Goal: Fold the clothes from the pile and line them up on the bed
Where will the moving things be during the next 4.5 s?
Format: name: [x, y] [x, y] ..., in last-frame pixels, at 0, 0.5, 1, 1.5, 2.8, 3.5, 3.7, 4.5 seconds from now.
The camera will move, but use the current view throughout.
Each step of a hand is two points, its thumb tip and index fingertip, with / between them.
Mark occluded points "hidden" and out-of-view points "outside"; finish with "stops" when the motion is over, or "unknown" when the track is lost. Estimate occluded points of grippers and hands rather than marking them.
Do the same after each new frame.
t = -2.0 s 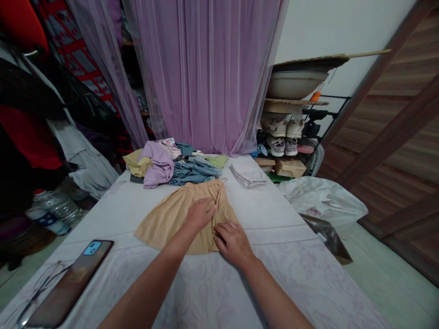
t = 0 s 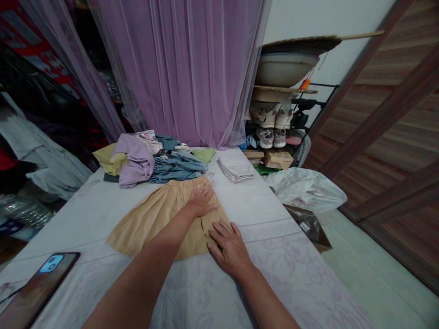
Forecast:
tan pleated skirt: [173, 216] [176, 221] [167, 221] [177, 217] [187, 218] [191, 217] [192, 218] [195, 239]
left hand: [216, 205]/[213, 191] [145, 206]/[141, 196] [127, 226]/[128, 227] [138, 231]/[137, 229] [193, 231]/[192, 238] [183, 211]/[183, 199] [162, 232]/[177, 225] [165, 254]/[175, 257]
right hand: [209, 245]/[206, 233] [211, 244]/[203, 234] [173, 241]/[165, 225] [160, 246]/[162, 228] [176, 196]/[173, 198] [200, 234]/[192, 234] [228, 214]/[217, 208] [229, 234]/[230, 243]

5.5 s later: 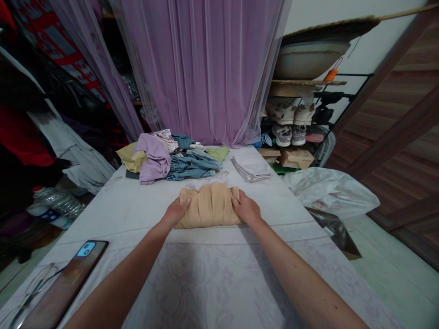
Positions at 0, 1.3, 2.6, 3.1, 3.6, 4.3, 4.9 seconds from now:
tan pleated skirt: [209, 207] [208, 208] [235, 187] [258, 162] [254, 156] [231, 175] [234, 177]
right hand: [233, 198]/[236, 191] [226, 197]/[223, 189] [245, 184]/[240, 179] [262, 165]/[264, 163] [253, 150]/[254, 149] [237, 178]/[237, 175] [243, 178]/[241, 175]

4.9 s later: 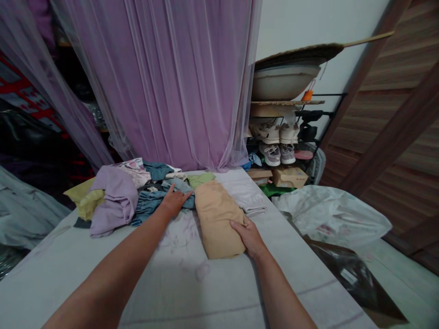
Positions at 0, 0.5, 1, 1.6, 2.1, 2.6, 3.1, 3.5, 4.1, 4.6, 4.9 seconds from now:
tan pleated skirt: [219, 219] [224, 228] [224, 228] [224, 232] [223, 230] [223, 231] [222, 230] [215, 203] [210, 208] [213, 210] [213, 209]
light green shorts: [200, 179] [200, 179] [199, 176] [172, 186] [175, 187] [135, 190] stops
blue denim garment: [162, 200] [173, 209] [164, 209] [164, 209] [164, 209] [160, 206] [159, 210] stops
left hand: [182, 208]/[192, 194] [194, 191]/[189, 187] [191, 177]/[185, 168] [195, 217]/[198, 221] [155, 183]/[159, 180] [193, 227]/[183, 234] [206, 202]/[215, 208] [204, 191]/[200, 187] [221, 218]/[215, 206] [216, 199]/[208, 189] [220, 202]/[211, 191]
right hand: [230, 223]/[229, 214] [239, 226]/[233, 217] [237, 227]/[232, 217] [238, 233]/[233, 222] [239, 232]/[232, 221] [237, 232]/[232, 222] [238, 233]/[232, 220] [232, 217]/[233, 205] [229, 223]/[228, 211] [241, 215]/[237, 217] [240, 216]/[236, 219]

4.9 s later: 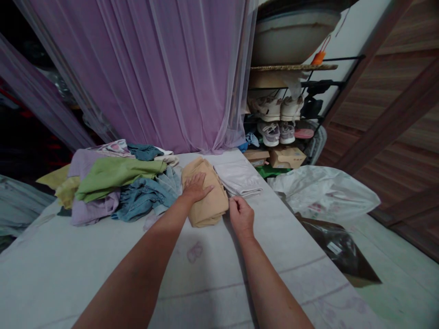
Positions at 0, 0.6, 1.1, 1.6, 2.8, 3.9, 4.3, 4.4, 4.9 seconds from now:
tan pleated skirt: [205, 193] [204, 187] [207, 187] [206, 187] [201, 175] stops
left hand: [212, 185]/[204, 175] [217, 214]/[218, 194] unknown
right hand: [232, 199]/[228, 202] [234, 198]/[230, 201] [234, 197]/[230, 200] [233, 197]/[229, 200] [240, 198]/[247, 191] [236, 188]/[227, 182] [234, 188]/[225, 182] [236, 191]/[226, 184] [225, 234]/[223, 220]

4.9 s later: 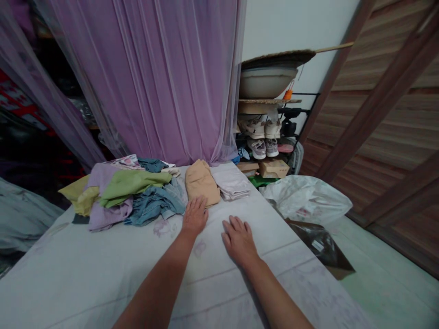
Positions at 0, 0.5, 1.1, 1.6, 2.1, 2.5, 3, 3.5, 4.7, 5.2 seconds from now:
light green shorts: [132, 185] [132, 185] [132, 185] [132, 185] [132, 185] [137, 183] [134, 211] [146, 265] [150, 275] [150, 257]
left hand: [205, 210]/[205, 198] [200, 260]/[201, 242] [182, 269]/[184, 252] [183, 271]/[184, 253] [121, 228]/[118, 214] [113, 199]/[117, 192] [93, 208]/[101, 197] [118, 311]/[123, 285] outside/[107, 320] [89, 247]/[89, 242]
right hand: [224, 233]/[222, 221] [236, 264]/[229, 253] [229, 211]/[227, 198] [217, 224]/[215, 213] [205, 260]/[199, 255] [203, 260]/[198, 257] [208, 260]/[204, 251] [188, 281]/[185, 260] [189, 246]/[185, 237] [203, 215]/[203, 210]

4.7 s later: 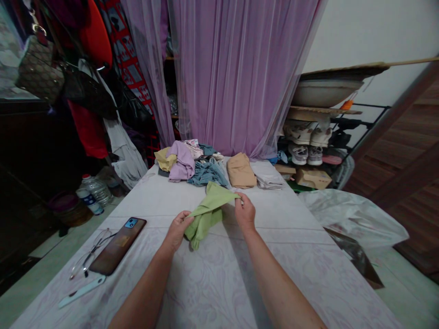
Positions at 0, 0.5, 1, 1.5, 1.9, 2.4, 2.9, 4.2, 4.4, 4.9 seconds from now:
light green shorts: [209, 210] [211, 200] [233, 174] [222, 220] [210, 211] [222, 212] [227, 228] [222, 175] [225, 199] [226, 213]
left hand: [195, 218]/[192, 218] [192, 177]/[191, 176] [200, 169]/[199, 168] [205, 231]/[204, 229] [187, 214]/[184, 211] [198, 218]/[196, 216] [205, 219]/[205, 216] [200, 182]/[201, 176] [198, 211]/[201, 209] [210, 213]/[210, 215]
right hand: [238, 199]/[234, 195] [253, 180]/[251, 180] [275, 163]/[274, 163] [258, 204]/[257, 206] [239, 192]/[240, 185] [249, 205]/[252, 211] [247, 204]/[242, 199] [258, 173]/[253, 170] [256, 210]/[249, 207] [256, 236]/[248, 235]

